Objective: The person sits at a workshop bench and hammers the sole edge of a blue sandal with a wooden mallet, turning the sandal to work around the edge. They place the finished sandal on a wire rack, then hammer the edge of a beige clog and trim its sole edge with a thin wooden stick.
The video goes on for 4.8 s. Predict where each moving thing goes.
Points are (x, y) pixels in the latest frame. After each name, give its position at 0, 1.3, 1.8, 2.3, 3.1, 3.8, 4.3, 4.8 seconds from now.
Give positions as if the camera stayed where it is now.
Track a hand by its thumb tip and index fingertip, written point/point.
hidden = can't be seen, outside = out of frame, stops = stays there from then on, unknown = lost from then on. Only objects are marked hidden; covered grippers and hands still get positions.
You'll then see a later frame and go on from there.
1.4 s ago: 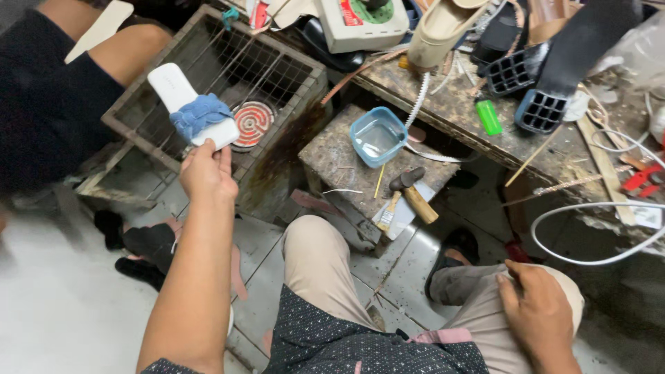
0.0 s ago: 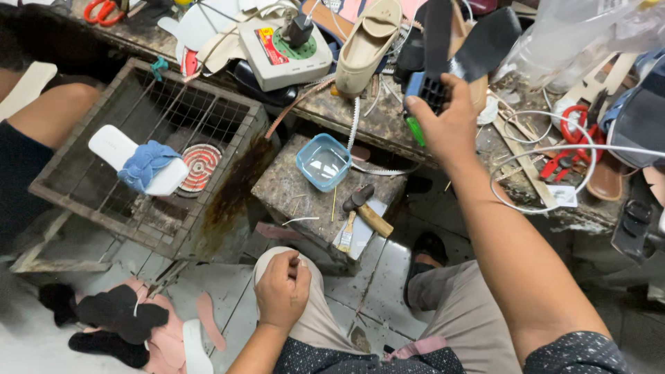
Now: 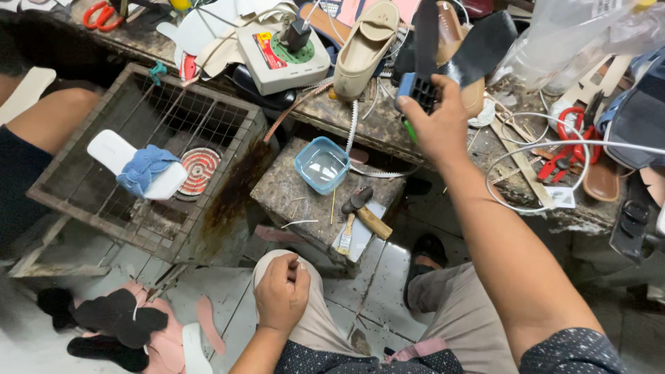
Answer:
white sandal with blue braided strap: (137, 166) (137, 166) (137, 166) (137, 166) (118, 154) (130, 166) (135, 168) (139, 170)
black sole with blue heel: (424, 57) (408, 146) (353, 197) (166, 116) (166, 126) stops
left hand: (302, 267)/(296, 257) (329, 279)/(315, 240) (347, 297)/(320, 221) (216, 144)/(175, 103) (192, 159)/(141, 128) (157, 166)/(121, 152) (276, 243)/(263, 237) (259, 257)/(245, 256)
right hand: (398, 96)/(432, 71) (407, 197)/(410, 172) (404, 259)/(395, 231) (453, 273)/(460, 257) (452, 271)/(458, 255) (473, 291)/(480, 276) (480, 279)/(496, 268) (490, 265)/(498, 257)

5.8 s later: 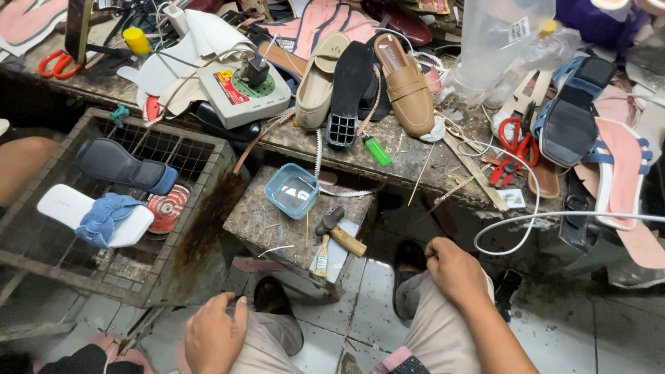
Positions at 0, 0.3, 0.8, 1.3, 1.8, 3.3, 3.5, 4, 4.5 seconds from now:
black sole with blue heel: (349, 91) (349, 91) (347, 93) (356, 81) (347, 124) stops
beige loafer: (321, 80) (321, 80) (321, 80) (321, 80) (312, 64) (286, 324) (291, 323) (304, 310) (298, 317)
hammer with wooden handle: (339, 232) (339, 232) (339, 232) (339, 232) (339, 232) (341, 230) (343, 227) (402, 296) (383, 301)
left hand: (242, 299)/(231, 297) (243, 299)/(233, 296) (243, 296)/(234, 297) (246, 294)/(237, 296) (250, 293)/(239, 294) (313, 347)/(320, 320) (315, 338)/(324, 310) (325, 321)/(336, 308) (319, 328)/(331, 312)
right hand: (431, 260)/(429, 252) (416, 260)/(414, 252) (333, 151)/(359, 120) (333, 130)/(344, 94) (315, 84)/(319, 67) (341, 249)/(350, 222) (347, 237)/(351, 219) (395, 315)/(389, 293) (375, 321)/(379, 308)

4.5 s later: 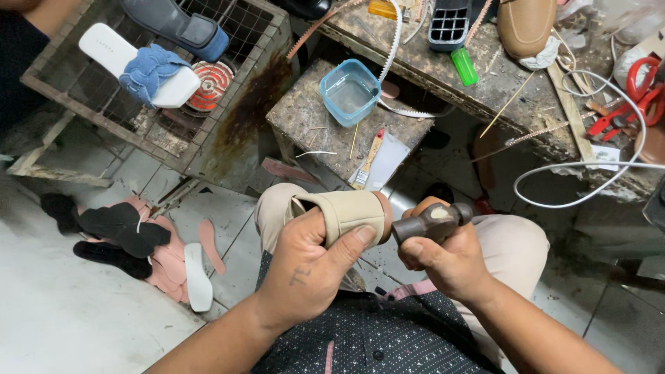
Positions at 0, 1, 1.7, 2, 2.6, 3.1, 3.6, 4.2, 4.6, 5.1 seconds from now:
hammer with wooden handle: (432, 226) (449, 227) (443, 230) (444, 211) (451, 210) (446, 208) (435, 205) (436, 217) stops
left hand: (370, 231)/(385, 221) (377, 236)/(385, 229) (380, 232)/(389, 225) (371, 230)/(381, 216) (392, 236)/(403, 213) (396, 244)/(403, 228) (394, 246)/(403, 232) (368, 236)/(383, 219) (357, 235)/(373, 219) (382, 252)/(390, 237)
right hand: (413, 244)/(418, 234) (425, 240)/(428, 226) (411, 249)/(423, 236) (422, 221)/(422, 221) (419, 231)/(414, 218) (415, 236)/(419, 229) (408, 237)/(407, 224) (405, 236)/(393, 223) (392, 237)/(389, 216) (400, 240)/(404, 214)

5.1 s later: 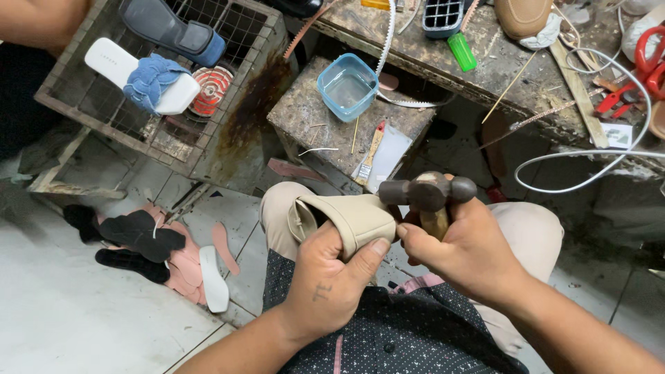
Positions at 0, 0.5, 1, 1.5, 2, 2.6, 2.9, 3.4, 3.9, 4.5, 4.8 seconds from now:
beige loafer: (348, 222) (336, 234) (327, 209) (318, 218) (319, 212) (325, 214) (332, 204) (337, 217) (341, 228) (341, 230) (343, 224)
hammer with wooden handle: (430, 205) (423, 200) (411, 216) (412, 220) (419, 165) (396, 127) (402, 131) stops
left hand: (383, 243)/(391, 228) (328, 203)/(354, 195) (343, 239)/(360, 231) (365, 244)/(373, 235) (354, 240)/(363, 233) (346, 218)/(356, 201) (368, 219)/(367, 195) (378, 227)/(378, 206) (391, 242)/(386, 223) (390, 246)/(389, 225) (384, 240)/(384, 222)
right hand: (403, 231)/(406, 205) (390, 220)/(384, 203) (383, 240)/(379, 225) (389, 240)/(384, 235) (404, 173)/(414, 167) (381, 135)/(396, 114) (389, 178)/(377, 172) (399, 215)/(392, 218) (404, 223)/(406, 226) (406, 224)/(403, 231) (407, 225)/(400, 229)

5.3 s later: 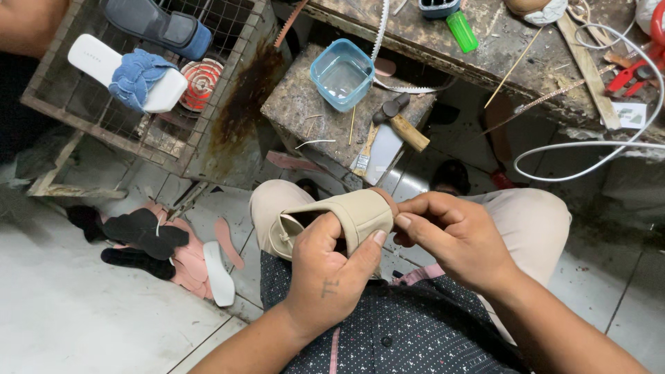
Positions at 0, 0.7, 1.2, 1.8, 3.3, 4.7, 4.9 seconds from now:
beige loafer: (340, 220) (338, 214) (349, 210) (356, 213) (361, 213) (376, 255) (386, 253)
left hand: (380, 235)/(376, 217) (373, 229)/(380, 209) (363, 227)/(370, 206) (378, 228)/(384, 206) (382, 228)/(375, 201) (353, 224)/(373, 186) (353, 238)/(378, 207)
right hand: (406, 222)/(396, 219) (396, 220)/(392, 211) (390, 243)/(383, 188) (403, 222)/(394, 215) (400, 223)/(401, 219) (414, 250)/(388, 202) (407, 230)/(416, 207)

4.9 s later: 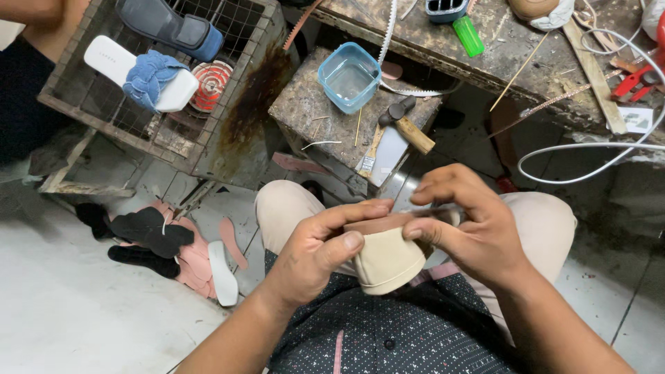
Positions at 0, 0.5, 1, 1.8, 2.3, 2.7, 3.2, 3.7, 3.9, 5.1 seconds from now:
beige loafer: (390, 251) (426, 183) (429, 204) (422, 214) (457, 227) (458, 235) (452, 239) (447, 246) (454, 232) (350, 269)
left hand: (357, 236)/(383, 206) (380, 224)/(391, 192) (415, 192)/(419, 168) (401, 186)/(438, 194) (410, 216)/(430, 202) (403, 235)/(423, 221) (393, 245)/(403, 230) (392, 238)/(395, 237) (411, 233)/(423, 206) (379, 202)/(401, 251)
right hand: (411, 230)/(420, 207) (428, 251)/(449, 193) (428, 254)/(428, 197) (419, 269)/(431, 201) (446, 264)/(469, 221) (425, 265)/(447, 232) (402, 276)/(419, 238) (409, 285)/(421, 246) (439, 291)/(457, 238) (417, 253)/(405, 250)

